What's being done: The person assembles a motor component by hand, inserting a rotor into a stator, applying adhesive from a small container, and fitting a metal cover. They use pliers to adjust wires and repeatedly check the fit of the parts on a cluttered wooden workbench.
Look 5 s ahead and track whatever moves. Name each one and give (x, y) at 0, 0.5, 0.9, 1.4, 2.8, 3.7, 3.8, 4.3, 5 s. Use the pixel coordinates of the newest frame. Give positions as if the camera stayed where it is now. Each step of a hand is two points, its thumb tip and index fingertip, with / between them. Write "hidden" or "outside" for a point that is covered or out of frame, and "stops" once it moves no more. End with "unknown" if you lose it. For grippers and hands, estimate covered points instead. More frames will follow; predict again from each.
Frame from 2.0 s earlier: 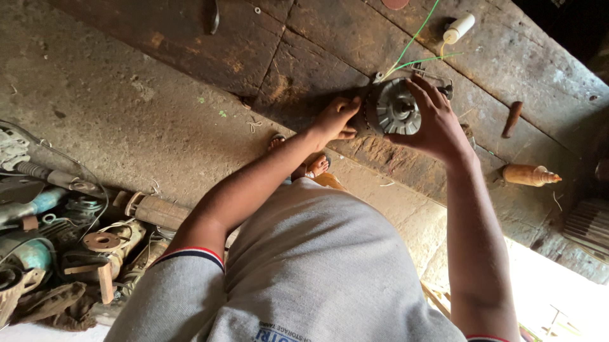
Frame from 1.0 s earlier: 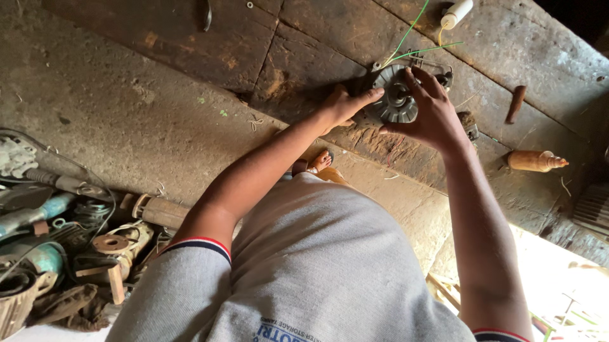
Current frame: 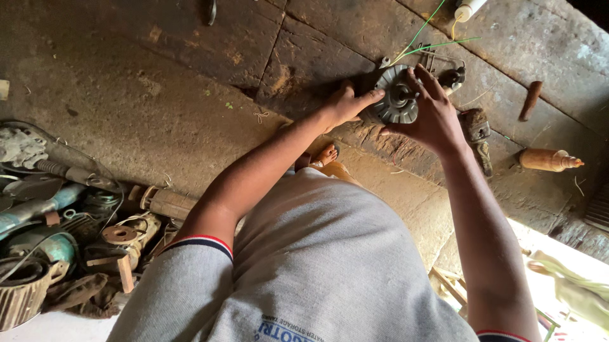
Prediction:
grey electric motor with wires: (395, 96) (397, 102) (393, 106) (386, 129) (402, 117) (422, 153) (427, 148) (442, 158) (408, 131)
left hand: (380, 94)/(358, 90) (389, 98)/(373, 96) (384, 102)/(360, 94) (363, 153)/(371, 96) (402, 141)/(412, 88) (402, 170)/(400, 119) (392, 166)/(396, 112) (431, 189)/(496, 120) (394, 156)/(410, 102)
right hand: (383, 133)/(408, 68) (384, 136)/(411, 72) (383, 138)/(426, 90) (384, 161)/(413, 118) (383, 150)/(388, 157) (414, 190)/(437, 138) (409, 182)/(452, 136) (412, 177)/(457, 131) (396, 153)/(441, 114)

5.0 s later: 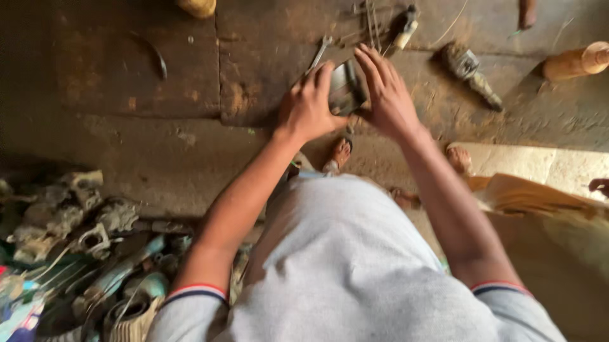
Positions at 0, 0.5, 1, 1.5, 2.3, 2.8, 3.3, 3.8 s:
grey electric motor with wires: (346, 88) (334, 87) (341, 88) (339, 94) (325, 91) (325, 89) (322, 91) (249, 91)
left hand: (352, 118)/(329, 63) (348, 102)/(314, 58) (347, 101)/(314, 57) (346, 102)/(315, 56) (342, 101)/(311, 53) (340, 99)/(313, 53) (342, 95)/(315, 43) (291, 65)/(282, 40)
right hand: (355, 114)/(362, 57) (347, 119)/(356, 123) (359, 107)/(355, 129) (356, 114)/(360, 136) (349, 108)/(347, 127) (356, 109)/(353, 130) (339, 112)/(344, 122) (302, 93)/(316, 95)

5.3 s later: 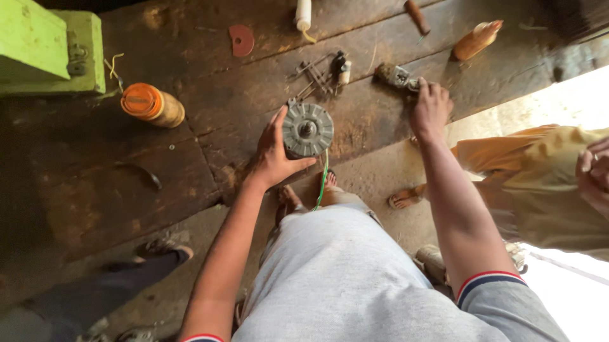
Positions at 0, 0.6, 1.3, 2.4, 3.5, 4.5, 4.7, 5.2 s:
grey electric motor with wires: (307, 131) (308, 133) (308, 132) (349, 125) stops
rusty pipe wrench: (403, 81) (390, 126) (328, 130) (451, 64) stops
left hand: (315, 161)/(282, 106) (318, 161)/(313, 116) (319, 161)/(296, 116) (288, 139)/(276, 125) (300, 146)/(289, 137) (296, 131)/(290, 126) (290, 129)/(285, 125) (301, 136)/(296, 132)
right hand: (415, 98)/(423, 81) (394, 144)/(384, 147) (337, 154)/(332, 164) (361, 80)/(350, 63) (581, 304)/(571, 339) outside/(420, 11) (418, 73)/(413, 66) (445, 92)/(451, 96)

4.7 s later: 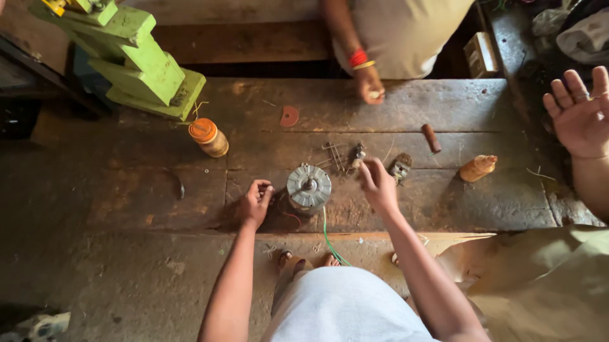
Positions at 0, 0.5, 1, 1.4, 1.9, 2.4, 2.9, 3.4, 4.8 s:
grey electric motor with wires: (308, 189) (308, 189) (308, 189) (314, 191) stops
left hand: (270, 189)/(269, 186) (276, 197)/(274, 194) (302, 213)/(290, 184) (316, 218)/(297, 177) (321, 217)/(306, 178) stops
right hand: (361, 167)/(361, 164) (396, 200)/(402, 205) (354, 189)/(350, 184) (318, 189)/(316, 181) (321, 189)/(323, 175) (319, 190)/(324, 180) stops

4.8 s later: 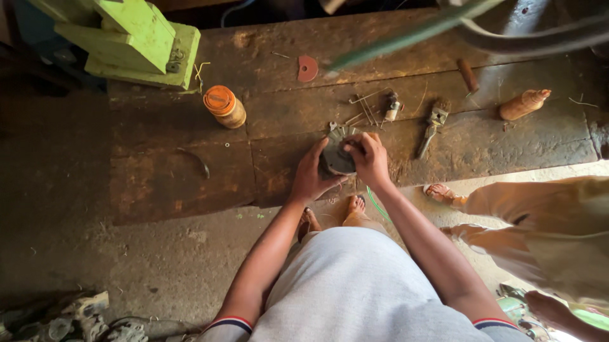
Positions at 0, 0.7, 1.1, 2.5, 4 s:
grey electric motor with wires: (341, 152) (343, 152) (341, 154) (350, 159) (358, 157)
left hand: (345, 178)/(324, 138) (345, 178)/(325, 138) (344, 180)/(325, 140) (349, 156)/(327, 148) (370, 170)/(345, 131)
right hand: (346, 148)/(350, 141) (342, 149)/(358, 138) (350, 149)/(353, 139) (358, 164)/(362, 158) (371, 190)/(370, 189)

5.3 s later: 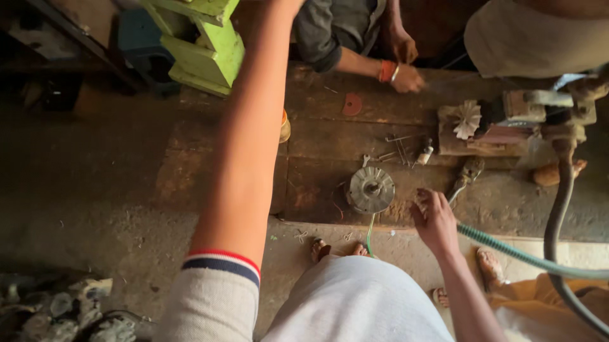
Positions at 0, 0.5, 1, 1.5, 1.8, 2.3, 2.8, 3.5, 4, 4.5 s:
red-handled pliers: hidden hidden hidden hidden hidden hidden hidden (292, 109) (302, 123) (381, 183)
right hand: (414, 207)/(421, 191) (420, 220)/(425, 206) (426, 208)/(439, 194) (446, 153)/(452, 136) (422, 189)/(426, 188) (399, 208)/(411, 197) (395, 205)/(410, 196) (401, 204)/(406, 200) (403, 206)/(406, 200) (386, 188)/(383, 160)

